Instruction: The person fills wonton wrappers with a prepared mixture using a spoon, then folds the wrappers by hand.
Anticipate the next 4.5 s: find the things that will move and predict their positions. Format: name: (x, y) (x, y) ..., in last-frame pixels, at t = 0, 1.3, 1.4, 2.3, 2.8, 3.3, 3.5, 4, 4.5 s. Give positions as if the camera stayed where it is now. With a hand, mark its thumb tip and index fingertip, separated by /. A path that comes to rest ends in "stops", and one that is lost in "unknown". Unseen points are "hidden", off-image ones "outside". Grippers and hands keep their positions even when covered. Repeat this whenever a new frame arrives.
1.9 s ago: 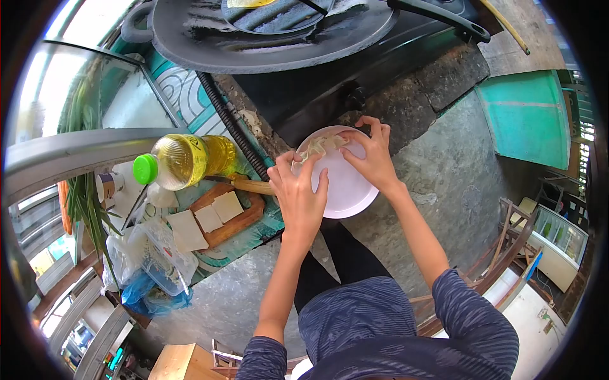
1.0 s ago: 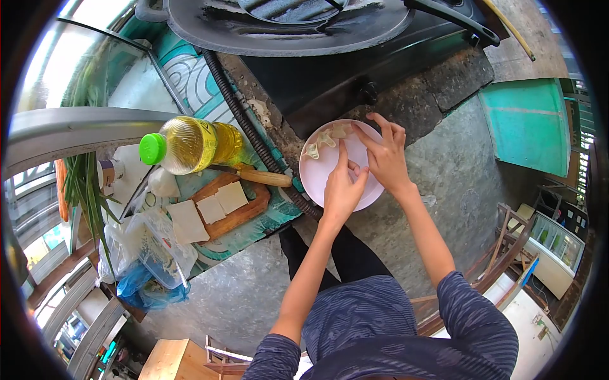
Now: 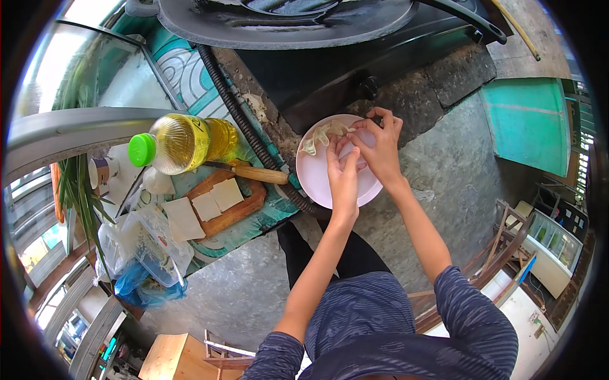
folded wonton: (341, 130) (363, 133) (362, 134) (355, 135) (338, 125) stops
left hand: (356, 147)/(336, 134) (357, 139)/(353, 129) (355, 138)/(352, 128) (346, 145)/(345, 132) (334, 138)/(331, 126) (311, 173)/(301, 163) (300, 202)/(291, 191) (206, 269)/(198, 262) (184, 286)/(177, 278)
right hand: (354, 139)/(357, 126) (376, 144)/(394, 120) (374, 145)/(395, 117) (363, 140)/(383, 111) (348, 130)/(347, 116) (349, 132)/(351, 120) (354, 139)/(367, 123) (212, 232)/(193, 208) (218, 211)/(202, 184)

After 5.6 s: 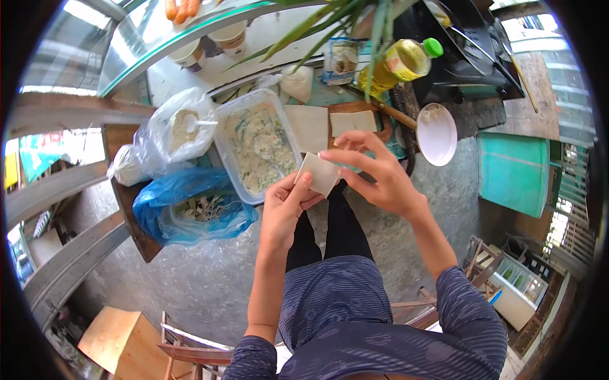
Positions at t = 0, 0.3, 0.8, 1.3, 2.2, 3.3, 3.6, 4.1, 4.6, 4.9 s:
square wonton wrapper: (318, 174) (303, 185) (272, 192) (232, 203) (237, 201) (260, 172) (269, 179) (247, 180) (264, 175) (282, 174)
metal spoon: (277, 168) (277, 168) (277, 168) (274, 170) (271, 161) (279, 170) (290, 178) (285, 161) (263, 186) (263, 186)
left hand: (304, 172)/(321, 170) (278, 186)/(299, 183) (242, 201)/(262, 192) (217, 215)/(224, 203) (220, 211)/(228, 200) (232, 185)/(247, 174) (241, 189)/(257, 181) (217, 196)/(234, 181) (233, 189)/(250, 172) (250, 184)/(265, 170)
right hand: (345, 175)/(328, 156) (332, 181)/(298, 185) (317, 166)/(290, 165) (281, 192)/(273, 164) (271, 164)/(266, 162) (341, 157)/(328, 167) (344, 158)/(344, 170) (347, 146)/(338, 154) (307, 176)/(304, 160) (295, 185)/(285, 168)

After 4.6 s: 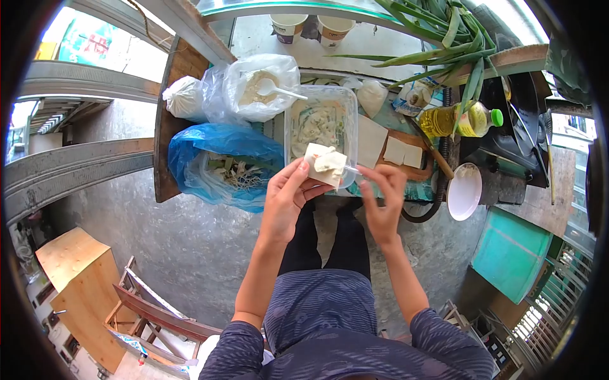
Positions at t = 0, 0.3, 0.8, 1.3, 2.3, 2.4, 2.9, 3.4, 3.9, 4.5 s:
square wonton wrapper: (324, 165) (341, 170) (319, 169) (266, 169) (294, 158) (296, 156) (295, 157) (314, 170) (330, 175) (338, 180)
metal spoon: (349, 169) (349, 169) (349, 169) (327, 154) (340, 155) (344, 161) (361, 164) hidden hidden hidden
left hand: (304, 164)/(321, 156) (321, 166)/(334, 160) (298, 167)/(312, 160) (250, 175)/(261, 164) (272, 161)/(289, 156) (276, 158)/(293, 154) (276, 159)/(292, 155) (292, 169)/(309, 161) (309, 183)/(324, 163) (326, 194)/(332, 166)
right hand: (367, 182)/(370, 167) (356, 185)/(353, 167) (355, 170)/(360, 145) (338, 160)/(334, 151) (394, 173)/(374, 172) (389, 179)/(373, 178) (401, 182)/(392, 184) (358, 187)/(360, 171) (342, 190)/(342, 171) (346, 190)/(345, 171)

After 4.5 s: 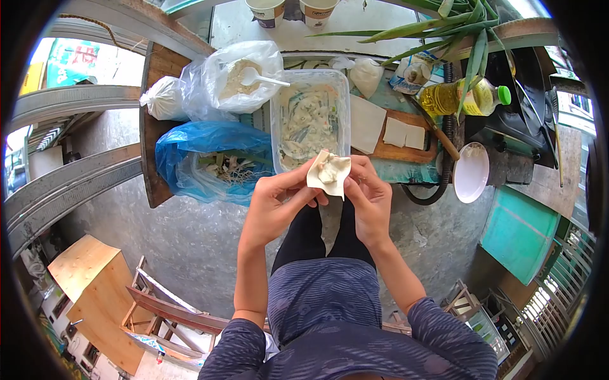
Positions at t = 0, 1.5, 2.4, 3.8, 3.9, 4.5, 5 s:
square wonton wrapper: (328, 173) (477, 203) (482, 160) (480, 154) stops
square wonton wrapper: (415, 137) (415, 137) (415, 137) (415, 137) (415, 137) (404, 136) (402, 134)
left hand: (317, 189)/(321, 157) (486, 203)/(493, 197) (489, 162)/(492, 158) (368, 199)/(373, 190) (360, 199)/(363, 190) (339, 195)/(342, 186) (352, 188)/(355, 180)
right hand: (338, 183)/(336, 162) (485, 208)/(492, 203) (492, 167)/(495, 164) (407, 148)/(410, 143) (404, 148)/(409, 142) (404, 145)/(408, 142) (411, 141)/(417, 132)

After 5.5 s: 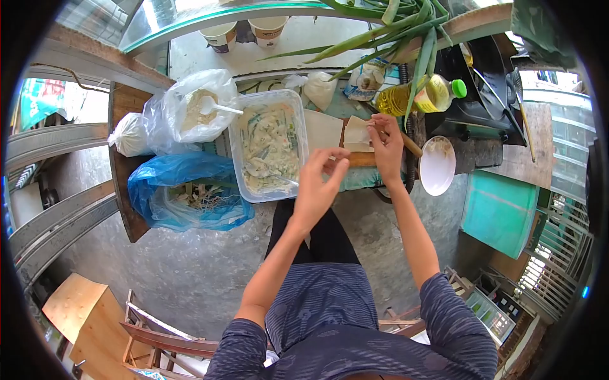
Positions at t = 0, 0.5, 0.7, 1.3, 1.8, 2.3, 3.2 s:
square wonton wrapper: (360, 132) (363, 138) (357, 152) (218, 216) (234, 204) (231, 193) (280, 162)
metal spoon: (286, 180) (286, 180) (286, 180) (285, 187) (286, 117) (281, 160) (323, 150)
left hand: (346, 164)/(346, 155) (341, 132)/(356, 134) (348, 141)/(359, 139) (203, 219)/(208, 203) (215, 210)/(221, 191) (211, 209)/(218, 197) (248, 166)/(264, 159)
right hand: (371, 129)/(374, 119) (376, 134)/(380, 120) (370, 142)/(373, 126) (300, 191)/(290, 179) (302, 123)/(298, 121) (301, 154)/(293, 154) (375, 147)/(365, 153)

